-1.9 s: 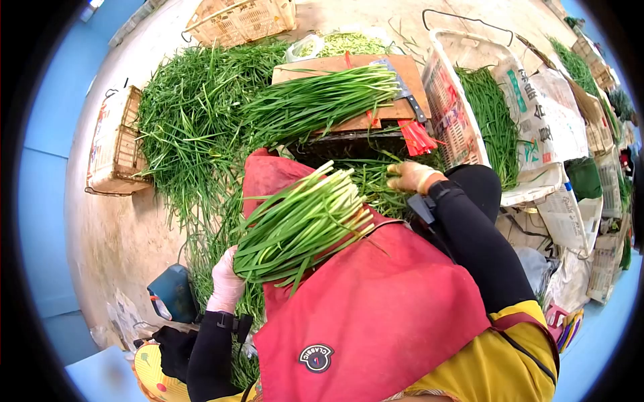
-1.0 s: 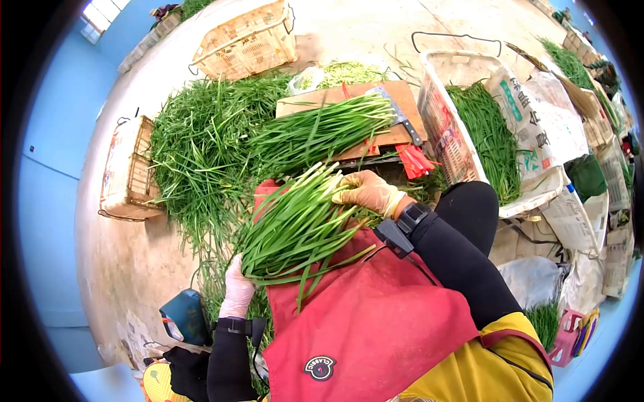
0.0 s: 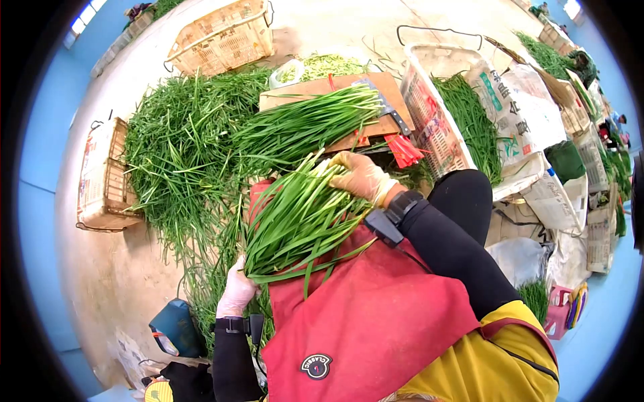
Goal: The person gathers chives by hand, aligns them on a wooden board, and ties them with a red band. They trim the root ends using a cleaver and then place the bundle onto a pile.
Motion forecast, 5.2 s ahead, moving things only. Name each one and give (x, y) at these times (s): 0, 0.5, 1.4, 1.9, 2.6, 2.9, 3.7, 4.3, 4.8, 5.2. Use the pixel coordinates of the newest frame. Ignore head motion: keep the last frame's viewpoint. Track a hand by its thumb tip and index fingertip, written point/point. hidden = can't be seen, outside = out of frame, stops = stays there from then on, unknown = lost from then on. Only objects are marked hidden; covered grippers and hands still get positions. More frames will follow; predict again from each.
left hand: (261, 271)/(260, 252) (259, 258)/(260, 246) (268, 265)/(267, 249) (277, 260)/(271, 248) (269, 263)/(266, 250) (270, 264)/(267, 252) (271, 266)/(266, 252) (269, 261)/(266, 249) (258, 255)/(260, 245) (260, 255)/(263, 245)
right hand: (331, 178)/(331, 166) (394, 170)/(401, 165) (340, 181)/(344, 174) (379, 176)/(377, 173) (365, 207)/(358, 198) (385, 186)/(386, 185) (409, 181)/(414, 178) (381, 186)/(381, 173) (351, 180)/(351, 180) (349, 193)/(339, 182)

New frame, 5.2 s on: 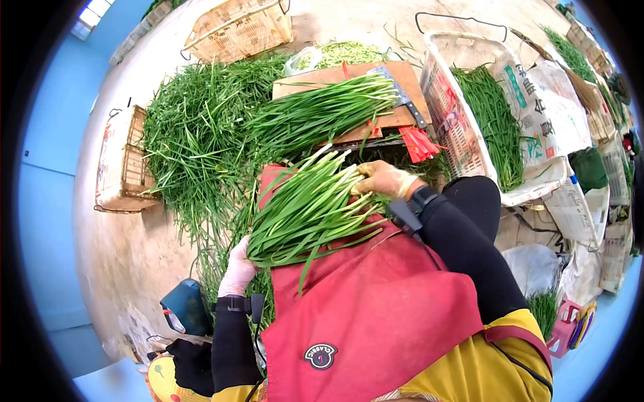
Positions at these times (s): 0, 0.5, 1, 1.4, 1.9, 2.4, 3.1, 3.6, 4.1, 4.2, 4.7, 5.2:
bunch of green chives: (300, 217) (298, 219) (296, 223) (297, 229) (299, 230) (300, 230) (290, 215) (290, 204) (290, 147) (290, 137) (325, 219) (318, 226)
left hand: (261, 245)/(264, 235) (252, 249)/(251, 231) (250, 252)/(248, 233) (247, 248)/(249, 233) (250, 254)/(247, 234) (251, 251)/(250, 237) (253, 249)/(254, 237) (244, 237)/(241, 214) (227, 123)/(246, 109) (218, 119)/(258, 85) (278, 285)/(311, 258) (283, 286)/(313, 260)
right hand: (353, 188)/(345, 176) (359, 157)/(352, 154) (365, 154)/(363, 147) (335, 178)/(342, 170) (374, 176)/(378, 177) (342, 166)/(331, 160) (363, 163)/(343, 168) (375, 195)/(378, 208) (377, 188)/(369, 196) (383, 185)/(375, 196) (378, 192)/(373, 194) (332, 185)/(330, 169)

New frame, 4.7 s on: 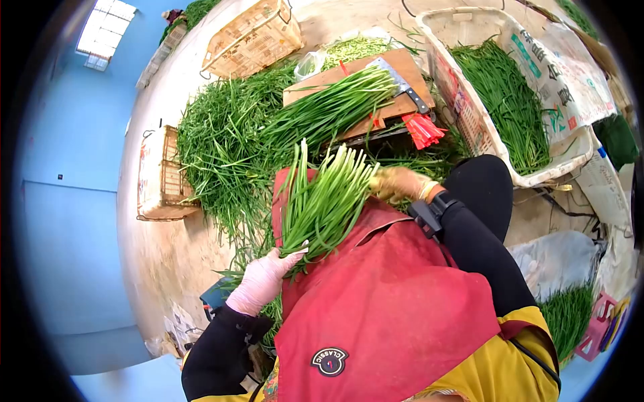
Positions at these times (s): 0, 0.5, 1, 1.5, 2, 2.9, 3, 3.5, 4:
bunch of green chives: (318, 211) (313, 218) (312, 217) (315, 217) (312, 220) (312, 220) (310, 222) stops
left hand: (278, 271)/(305, 247) (283, 272)/(308, 248) (274, 275)/(298, 259) (277, 274)/(303, 258) (274, 276)/(298, 262) (280, 276)/(291, 253) (278, 277)/(283, 251) (288, 268)/(294, 253) (283, 269)/(285, 250)
right hand: (369, 182)/(369, 185) (317, 179)/(319, 164) (414, 149)/(417, 146) (344, 160)/(339, 148) (358, 144)/(363, 143) (353, 159)/(351, 165) (348, 156)/(340, 163) (344, 174)/(345, 157) (386, 151)/(390, 152)

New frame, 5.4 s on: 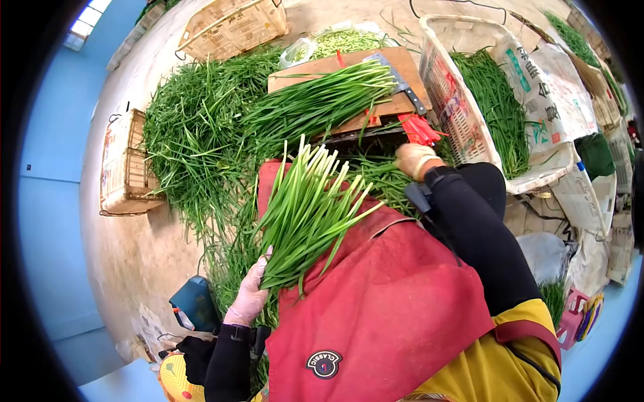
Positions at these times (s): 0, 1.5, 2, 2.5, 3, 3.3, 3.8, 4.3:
bunch of green chives: (302, 221) (301, 224) (299, 222) (298, 225) (285, 213) (283, 174) (310, 122) (326, 230)
left hand: (277, 277)/(273, 252) (277, 276)/(273, 250) (276, 272)/(276, 249) (273, 270)/(272, 248) (250, 277)/(250, 223) (221, 223)/(259, 153) (200, 198)/(254, 89) (300, 319)/(304, 275)
right hand: (397, 160)/(403, 160) (417, 166)/(418, 166) (343, 197)/(348, 190) (402, 171)/(403, 171) (356, 219)/(347, 189) (361, 182)/(363, 161) (364, 196)/(342, 174) (377, 168)/(349, 162)

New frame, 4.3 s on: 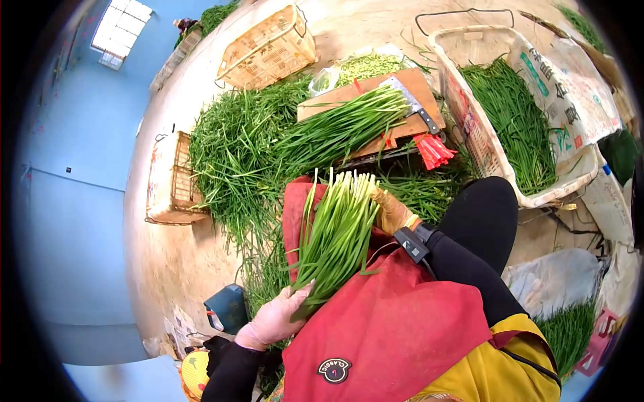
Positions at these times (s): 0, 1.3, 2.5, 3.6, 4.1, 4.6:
bunch of green chives: (332, 241) (345, 236) (336, 252) (448, 151) (319, 140) (270, 188)
left hand: (302, 316)/(309, 278) (334, 235)/(363, 226) (381, 205)/(383, 150) (283, 202)/(275, 176) (365, 152)/(317, 107) (212, 172)/(212, 147)
right hand: (374, 187)/(353, 183) (369, 127)/(347, 136) (359, 191)/(355, 183) (589, 152)/(587, 131) (237, 132)/(261, 75) (425, 133)/(405, 136)

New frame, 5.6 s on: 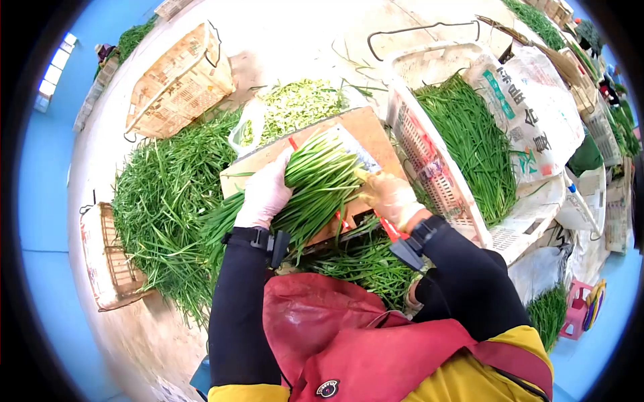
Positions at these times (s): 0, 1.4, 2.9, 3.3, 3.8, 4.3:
bunch of green chives: (287, 191) (286, 199) (310, 192) (316, 188) stops
left hand: (292, 179)/(293, 148) (332, 210)/(304, 156) (322, 209)/(313, 158) stops
right hand: (365, 193)/(359, 170) (361, 171)/(365, 175) (508, 186)/(503, 183) (450, 149)/(449, 144) (424, 150)/(428, 145) (424, 148)/(433, 145)

